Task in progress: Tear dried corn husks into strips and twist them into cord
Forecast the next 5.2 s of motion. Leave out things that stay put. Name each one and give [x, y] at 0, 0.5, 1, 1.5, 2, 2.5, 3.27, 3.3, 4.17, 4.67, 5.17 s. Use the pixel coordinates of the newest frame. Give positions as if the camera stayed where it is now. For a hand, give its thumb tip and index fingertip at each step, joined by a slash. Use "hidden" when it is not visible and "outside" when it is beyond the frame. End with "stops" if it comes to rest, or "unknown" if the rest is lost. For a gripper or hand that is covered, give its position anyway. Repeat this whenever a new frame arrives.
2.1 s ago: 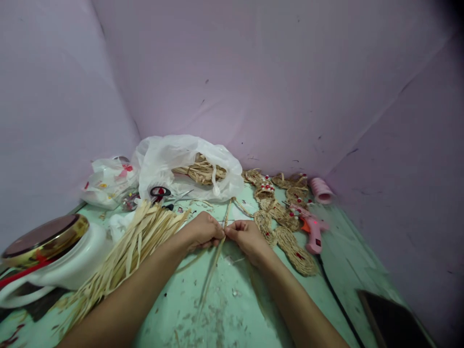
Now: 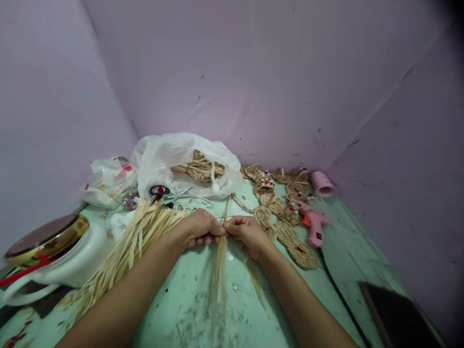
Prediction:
dried corn husk strip: [221, 271] [238, 269] [234, 272] [241, 266] hidden hidden hidden hidden hidden hidden hidden
left hand: [224, 232]/[219, 237] [232, 229]/[222, 227] [230, 231]/[221, 233] [229, 231]/[221, 232] [222, 236]/[219, 236] [225, 231]/[227, 226] [224, 232]/[222, 234] [223, 232]/[221, 234] [223, 232]/[221, 232] [224, 231]/[217, 233] [220, 238]/[218, 240]
right hand: [222, 226]/[227, 230] [228, 228]/[229, 227] [227, 225]/[230, 228] [228, 229]/[231, 229] [225, 226]/[230, 232] [224, 226]/[229, 231] [225, 228]/[231, 235] [225, 228]/[230, 235] [222, 247]/[216, 247] [227, 224]/[230, 223] [227, 234]/[228, 237]

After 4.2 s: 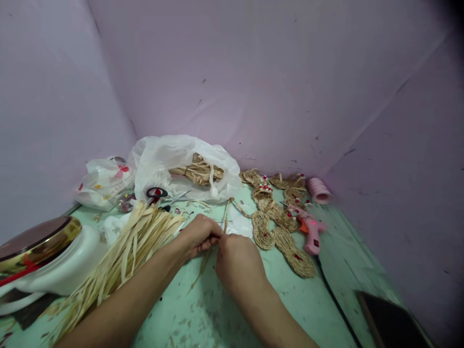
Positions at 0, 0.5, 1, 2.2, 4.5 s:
left hand: [221, 237]/[219, 238] [222, 237]/[215, 238] [218, 243]/[216, 246] [226, 243]/[225, 247] [224, 246]/[221, 253]
right hand: [220, 254]/[213, 253] [225, 230]/[228, 228] [224, 240]/[226, 243] [226, 239]/[229, 244] [224, 244]/[227, 246]

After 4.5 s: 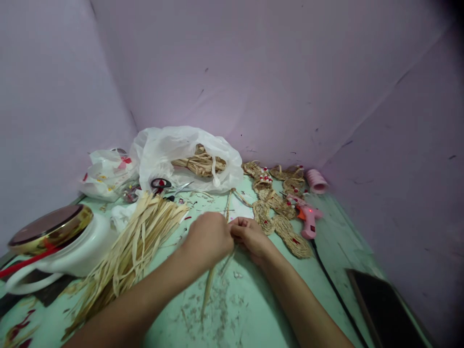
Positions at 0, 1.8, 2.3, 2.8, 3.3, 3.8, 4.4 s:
braided corn husk cord: [228, 217] [228, 236] [226, 232] [223, 228] [229, 223] stops
dried corn husk strip: hidden hidden [147, 219] [199, 239] [239, 254] [238, 256] [248, 262]
left hand: [229, 231]/[226, 238] [230, 234]/[239, 220] unknown
right hand: [228, 230]/[231, 231] [162, 197]/[170, 205] [145, 192]/[157, 196] unknown

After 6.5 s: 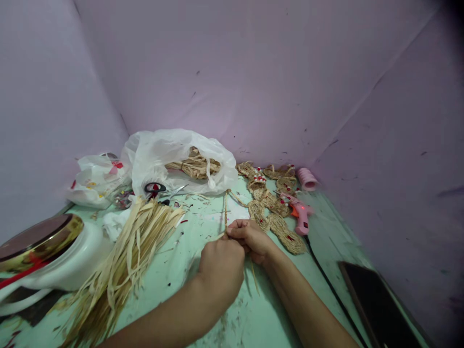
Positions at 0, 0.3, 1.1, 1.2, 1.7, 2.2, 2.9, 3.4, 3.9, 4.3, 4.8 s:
braided corn husk cord: [226, 224] [226, 210] [229, 227] [230, 228] [230, 229] [230, 229] [230, 228] [229, 228] [229, 227] [227, 226] [223, 229]
left hand: [235, 260]/[238, 257] [229, 235]/[228, 239] [227, 240]/[225, 243] [228, 240]/[226, 243] [221, 244]/[218, 251] [216, 250]/[215, 255] [226, 232]/[225, 238] [225, 238]/[222, 241] [227, 238]/[225, 241] [226, 235]/[221, 237] [217, 241]/[216, 247]
right hand: [227, 234]/[231, 233] [227, 234]/[232, 235] [235, 237]/[235, 240] [234, 237]/[234, 240] [232, 236]/[233, 240] [231, 238]/[231, 240] [231, 235]/[233, 240] [236, 239]/[234, 246] [226, 254]/[224, 251] [236, 226]/[234, 233] [225, 237]/[228, 242]

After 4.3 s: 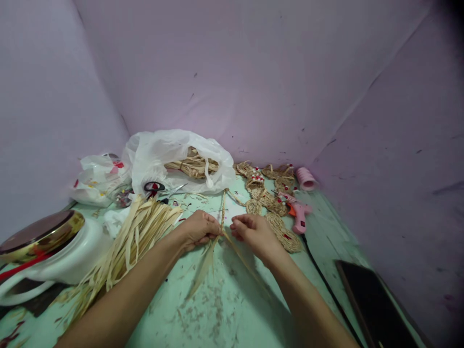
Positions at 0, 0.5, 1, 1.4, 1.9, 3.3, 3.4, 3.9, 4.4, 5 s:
dried corn husk strip: hidden hidden hidden hidden hidden hidden hidden [146, 261] [153, 272] [183, 260]
left hand: [222, 232]/[217, 234] [213, 239]/[213, 244] [235, 259]/[236, 260] [223, 236]/[224, 241] [221, 239]/[217, 241] [173, 208]/[175, 210] [164, 208]/[166, 209] [172, 218]/[173, 218] [197, 230]/[198, 233] [215, 239]/[211, 244]
right hand: [232, 223]/[230, 230] [221, 235]/[224, 239] [222, 235]/[225, 237] [223, 236]/[225, 235] [227, 242]/[225, 248] [219, 236]/[222, 241] stops

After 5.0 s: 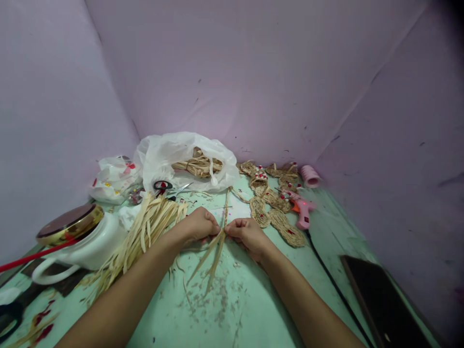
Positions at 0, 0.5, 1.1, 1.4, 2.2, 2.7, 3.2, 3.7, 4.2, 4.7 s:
dried corn husk strip: [190, 250] [196, 249] [208, 253] [217, 257] [231, 258] [233, 261] [234, 262] [234, 265] hidden hidden
left hand: [219, 232]/[216, 236] [223, 232]/[218, 233] [233, 232]/[226, 230] [216, 245]/[218, 238] [227, 232]/[227, 236] [225, 232]/[226, 236] [225, 232]/[223, 236] [227, 232]/[221, 234] [225, 235]/[218, 235] [223, 235]/[221, 236]
right hand: [224, 230]/[229, 233] [224, 230]/[228, 233] [224, 231]/[231, 231] [224, 229]/[230, 232] [227, 226]/[232, 230] [225, 228]/[230, 231] [227, 232]/[231, 229] [226, 236]/[231, 231] [232, 235]/[230, 239] [225, 246]/[223, 249]

